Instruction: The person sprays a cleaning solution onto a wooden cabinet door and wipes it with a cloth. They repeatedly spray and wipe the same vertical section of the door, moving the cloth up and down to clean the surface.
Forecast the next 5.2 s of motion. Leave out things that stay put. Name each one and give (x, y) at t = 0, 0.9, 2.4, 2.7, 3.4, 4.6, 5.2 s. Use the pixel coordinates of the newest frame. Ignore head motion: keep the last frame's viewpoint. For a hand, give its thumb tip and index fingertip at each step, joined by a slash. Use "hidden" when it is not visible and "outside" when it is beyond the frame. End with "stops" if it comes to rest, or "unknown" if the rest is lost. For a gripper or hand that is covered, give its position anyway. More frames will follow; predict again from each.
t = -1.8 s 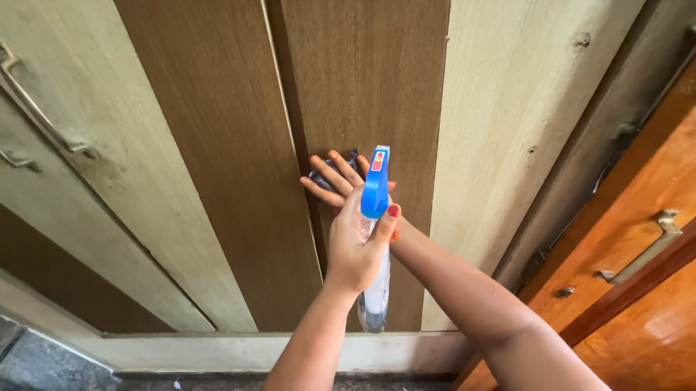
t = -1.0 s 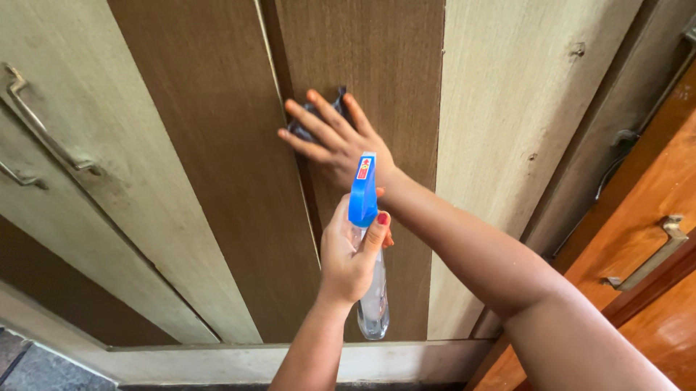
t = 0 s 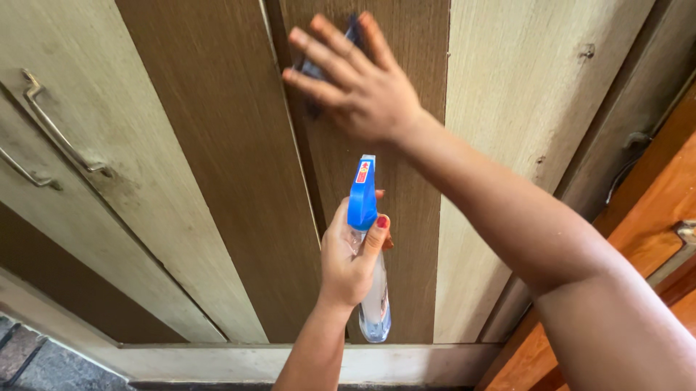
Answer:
clear spray bottle with blue nozzle: (367, 243) (374, 242) (367, 240) (360, 236) (363, 238) (366, 246) (379, 237)
blue-grey cloth: (329, 65) (511, 20) hidden (278, 24) (304, 110) hidden (356, 54)
left hand: (384, 220)/(380, 197) (394, 218)/(388, 196) (385, 216)/(380, 195) (378, 211)/(372, 190) (380, 216)/(375, 192) (385, 219)/(378, 195) (401, 210)/(393, 188)
right hand: (334, 102)/(291, 71) (508, 33)/outside unknown

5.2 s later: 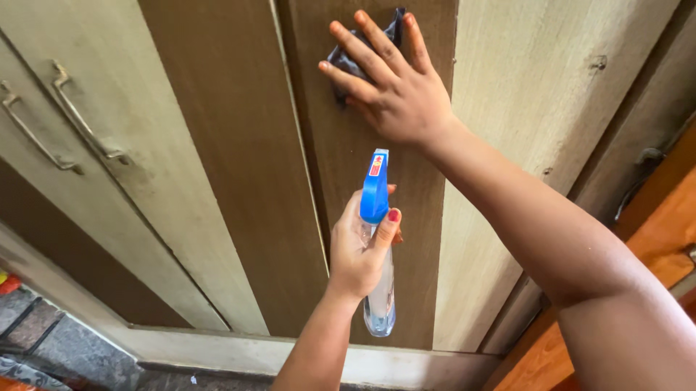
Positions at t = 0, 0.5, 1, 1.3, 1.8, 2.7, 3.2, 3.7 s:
blue-grey cloth: (364, 56) (390, 36) (431, 31) (434, 109) (469, 60) (471, 115) (539, 66) (540, 59)
left hand: (397, 213)/(393, 190) (400, 215)/(395, 192) (399, 220)/(393, 193) (402, 225)/(397, 195) (393, 227)/(391, 197) (399, 226)/(399, 198) (400, 228)/(399, 202) (407, 224)/(407, 199)
right hand: (357, 97)/(330, 63) (401, 62)/(388, 33) (454, 49)/(450, 33) (418, 139)/(399, 113) (496, 72)/(481, 57) (448, 137)/(438, 106) (520, 83)/(519, 45) (550, 69)/(568, 29)

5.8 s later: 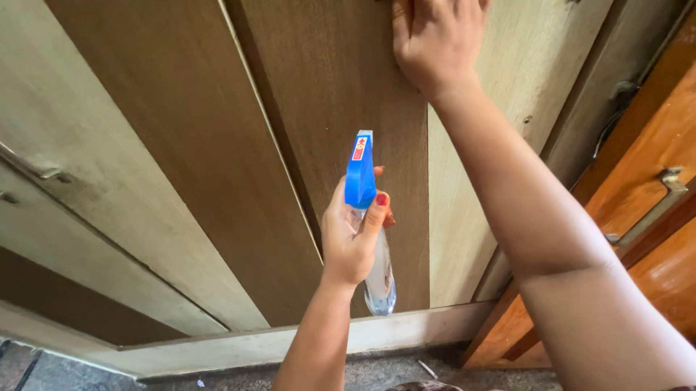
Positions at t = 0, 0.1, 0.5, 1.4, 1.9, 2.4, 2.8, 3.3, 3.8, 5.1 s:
clear spray bottle with blue nozzle: (367, 222) (368, 221) (367, 226) (358, 230) (364, 238) (368, 241) (373, 238) (368, 238) (378, 229) (400, 235)
blue-grey cloth: hidden (377, 7) (368, 102) (308, 122) (314, 125) (293, 35) (334, 110) (373, 78) (405, 12) outside
left hand: (384, 198)/(379, 170) (385, 197)/(380, 170) (385, 202)/(380, 173) (373, 206)/(370, 177) (382, 213)/(377, 186) (385, 216)/(378, 188) (393, 215)/(388, 185) (389, 215)/(383, 186) (399, 205)/(393, 178) (425, 210)/(415, 182)

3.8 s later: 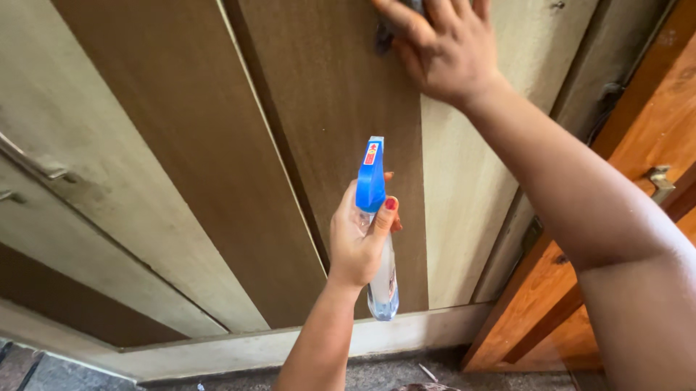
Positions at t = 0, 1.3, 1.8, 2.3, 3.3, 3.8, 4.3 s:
clear spray bottle with blue nozzle: (374, 226) (395, 232) (406, 234) (408, 237) (414, 240) (402, 234) (392, 229)
blue-grey cloth: (398, 18) outside (508, 55) (541, 103) (456, 167) (456, 146) (451, 118)
left hand: (394, 202)/(388, 177) (418, 207)/(409, 181) (434, 211)/(424, 183) (433, 216)/(426, 190) (436, 220)/(427, 199) (425, 213)/(415, 190) (413, 208)/(405, 187)
right hand: (414, 50)/(396, 18) outside (476, 78)/(487, 40) (531, 107)/(568, 80) (442, 187)/(450, 165) (446, 167)/(445, 139) (435, 141)/(437, 110)

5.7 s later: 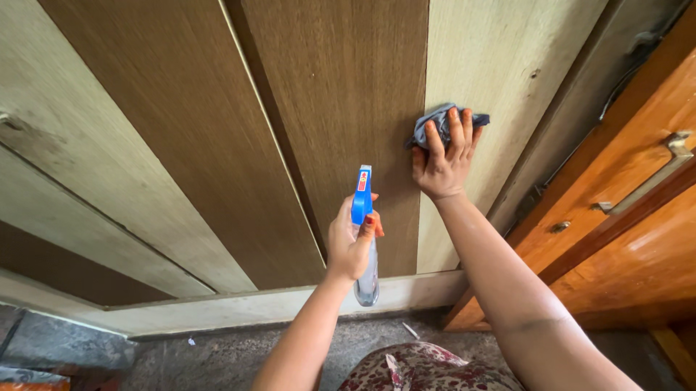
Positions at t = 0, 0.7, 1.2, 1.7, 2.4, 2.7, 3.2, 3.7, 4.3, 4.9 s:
clear spray bottle with blue nozzle: (363, 234) (359, 244) (353, 248) (351, 248) (388, 250) (397, 249) (420, 242) (414, 242) (357, 241) (332, 251)
blue-grey cloth: (446, 126) (445, 127) (445, 127) (444, 128) (473, 146) (491, 154) (498, 158) stops
left hand: (373, 220)/(374, 198) (368, 229)/(368, 211) (361, 232)/(361, 219) (360, 232)/(359, 215) (405, 236)/(400, 225) (413, 236)/(410, 220) (437, 229)/(433, 215) (430, 229)/(427, 217) (365, 226)/(361, 214) (337, 235)/(333, 219)
right hand: (416, 145)/(428, 123) (417, 145)/(429, 123) (416, 145)/(430, 122) (417, 145)/(429, 124) (454, 160)/(460, 144) (471, 167)/(482, 151) (477, 173)/(490, 155) (477, 173)/(491, 156) stops

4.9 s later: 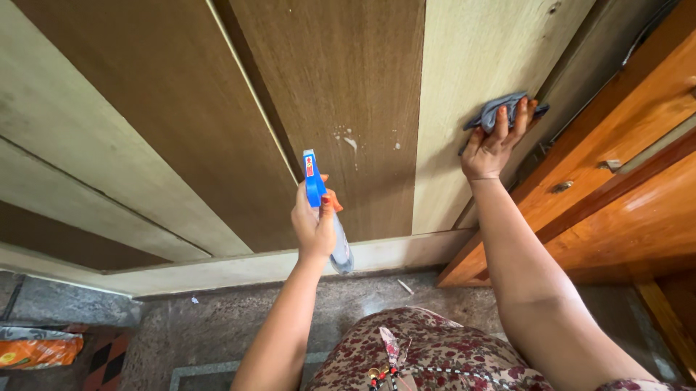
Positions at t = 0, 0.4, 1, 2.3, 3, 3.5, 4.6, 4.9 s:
clear spray bottle with blue nozzle: (323, 213) (320, 217) (307, 218) (304, 219) (312, 216) (326, 212) stops
blue-grey cloth: (503, 113) (503, 114) (443, 123) (338, 176) (330, 138) (414, 119) (503, 110) (451, 99)
left hand: (327, 196)/(324, 179) (324, 200)/(324, 188) (311, 201)/(308, 183) (308, 203)/(307, 183) (316, 201)/(317, 181) (332, 195)/(332, 176) stops
right hand: (484, 127)/(501, 107) (485, 128)/(503, 107) (408, 139)/(429, 117) (329, 199)/(312, 191) (316, 165)/(301, 145) (408, 133)/(395, 121) (484, 124)/(507, 101) (432, 116)/(443, 94)

